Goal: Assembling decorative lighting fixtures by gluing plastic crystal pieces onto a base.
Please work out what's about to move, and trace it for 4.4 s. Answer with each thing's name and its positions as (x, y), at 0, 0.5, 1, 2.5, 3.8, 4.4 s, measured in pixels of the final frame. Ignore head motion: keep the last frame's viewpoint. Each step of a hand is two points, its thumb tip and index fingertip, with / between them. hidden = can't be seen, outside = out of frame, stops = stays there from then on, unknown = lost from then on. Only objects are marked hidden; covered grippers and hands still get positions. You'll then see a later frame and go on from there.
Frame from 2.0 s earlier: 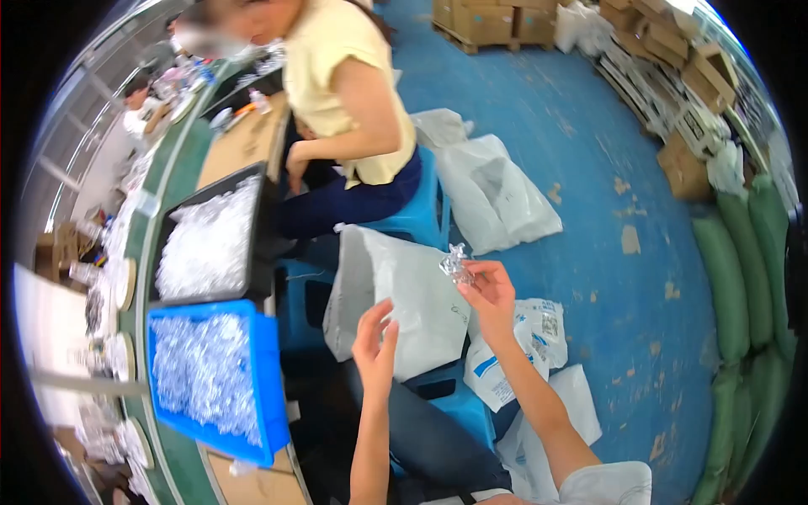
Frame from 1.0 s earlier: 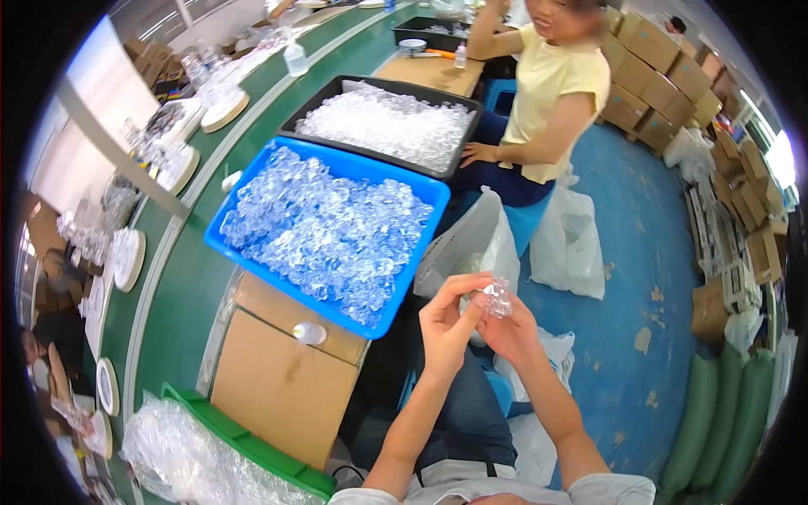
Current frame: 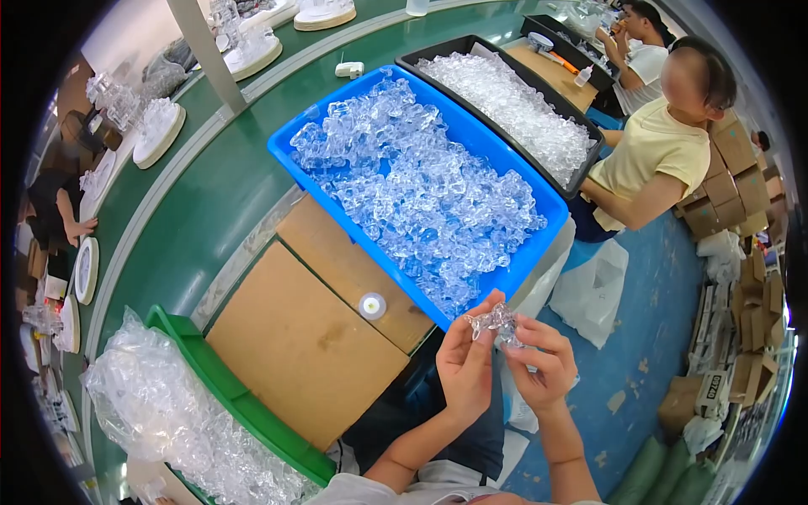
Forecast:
clear plastic crystal piece: (496, 326) (468, 254) hidden hidden hidden hidden
white sack with blue ABS print: (523, 404) (523, 404) (523, 383) (494, 386) (481, 394) (485, 397)
left hand: (484, 333)/(481, 300) (483, 359)/(455, 318) (539, 369)/(546, 361) (536, 394)/(537, 386) (507, 407)/(523, 383) (507, 409)/(523, 393)
right hand: (501, 350)/(511, 348) (482, 290)/(483, 272) (563, 411)/(565, 405) (524, 375)/(520, 384) (520, 394)/(511, 396) (528, 400)/(520, 396)

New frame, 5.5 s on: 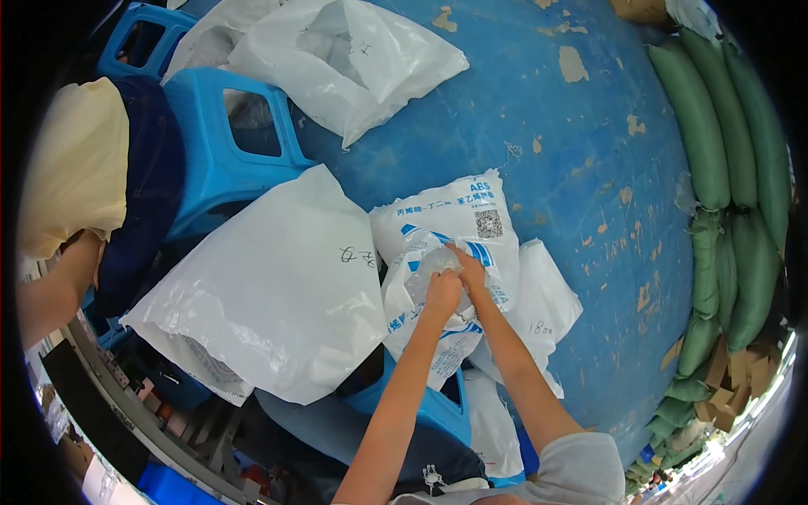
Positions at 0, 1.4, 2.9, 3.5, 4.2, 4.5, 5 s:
white sack with blue ABS print: (444, 263) (460, 257) (452, 225) (458, 233) (450, 252) (421, 260) (411, 229)
left hand: (453, 288)/(456, 289) (461, 327)/(464, 314) (415, 394)/(413, 383) (334, 475)/(328, 467) (383, 434)/(384, 426) (352, 446)/(352, 437) (370, 367)/(364, 353)
right hand: (449, 267)/(448, 244) (485, 290)/(480, 275) (453, 277)/(451, 270) (463, 284)/(458, 276) (463, 297)/(473, 297) (411, 241)/(405, 248) (344, 252)/(335, 255)

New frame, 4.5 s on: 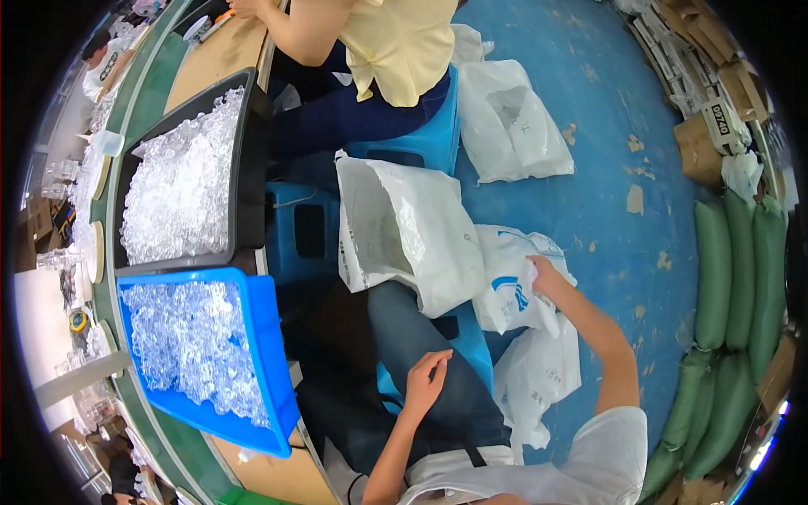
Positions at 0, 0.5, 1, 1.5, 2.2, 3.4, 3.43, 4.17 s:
white sack with blue ABS print: (515, 275) (520, 250) (507, 261) (496, 266) (503, 268) (479, 315) (479, 315) (510, 258)
left hand: (446, 359)/(450, 351) (488, 305)/(486, 294) (424, 313)/(422, 297) (413, 326)/(414, 306) (425, 323)/(428, 304) (438, 300)/(428, 283) (437, 300)/(428, 283) (427, 313)/(429, 297)
right hand: (524, 253)/(517, 257) (479, 236)/(467, 236) (516, 285)/(519, 281) (493, 288)/(503, 258) (507, 287)/(512, 281) (264, 369)/(235, 336) (290, 350)/(266, 318) (486, 277)/(498, 263)

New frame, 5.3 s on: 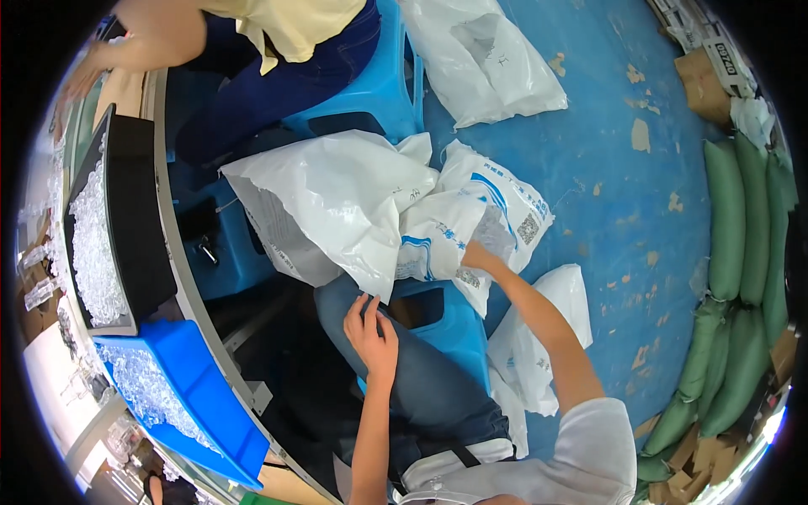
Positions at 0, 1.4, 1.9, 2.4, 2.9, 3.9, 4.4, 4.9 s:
clear plastic bag of crystal pieces: hidden (453, 275) (446, 294) (468, 292) (462, 306) (450, 269) (457, 264) (466, 277)
left hand: (369, 319)/(368, 303) (432, 280)/(433, 280) (445, 291)/(446, 288) (442, 292)/(445, 286) (451, 313)/(455, 310) (424, 258)/(414, 250) (428, 249)/(430, 246) (422, 246)/(427, 242)
right hand: (437, 260)/(435, 252) (450, 266)/(449, 267) (435, 262)/(430, 270) (428, 289)/(424, 282) (450, 282)/(440, 277) (461, 285)/(456, 277) (460, 279)/(462, 279) (482, 302)/(485, 298)

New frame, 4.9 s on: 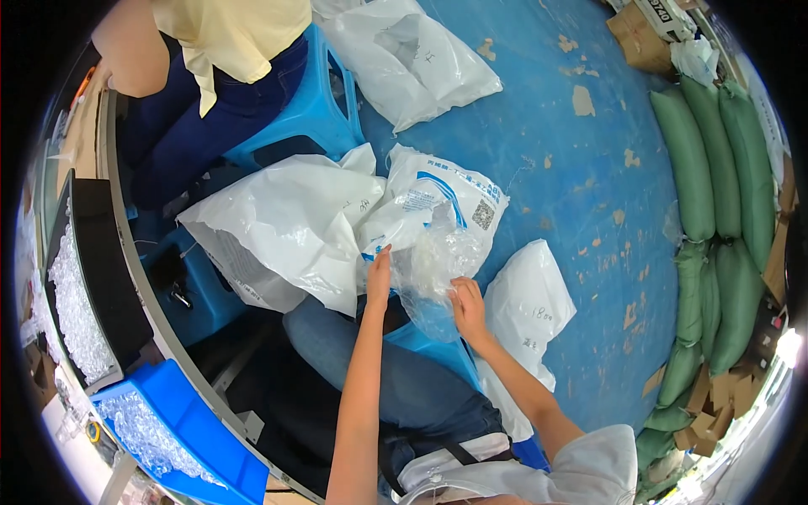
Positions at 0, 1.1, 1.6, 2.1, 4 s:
clear plastic bag of crystal pieces: (432, 271) (310, 501) (153, 457) (154, 441) hidden
left hand: (384, 250)/(390, 245) (293, 384)/(299, 336) (215, 446)/(177, 467) (179, 463)/(148, 445) (191, 439)/(164, 433)

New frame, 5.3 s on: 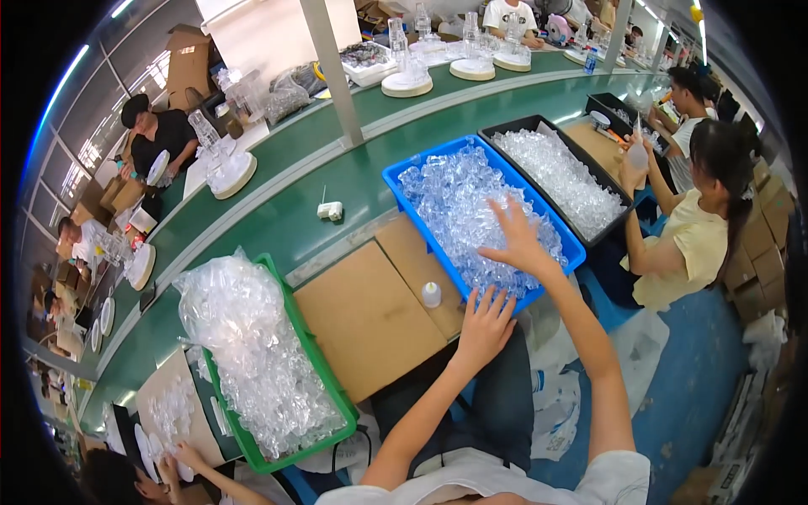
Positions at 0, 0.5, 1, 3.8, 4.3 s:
left hand: (513, 319)/(513, 298) (512, 320)/(512, 300) (510, 320)/(513, 299) outside unknown
right hand: (486, 255)/(492, 203) (476, 234)/(449, 188) (424, 194)/(431, 168) unknown

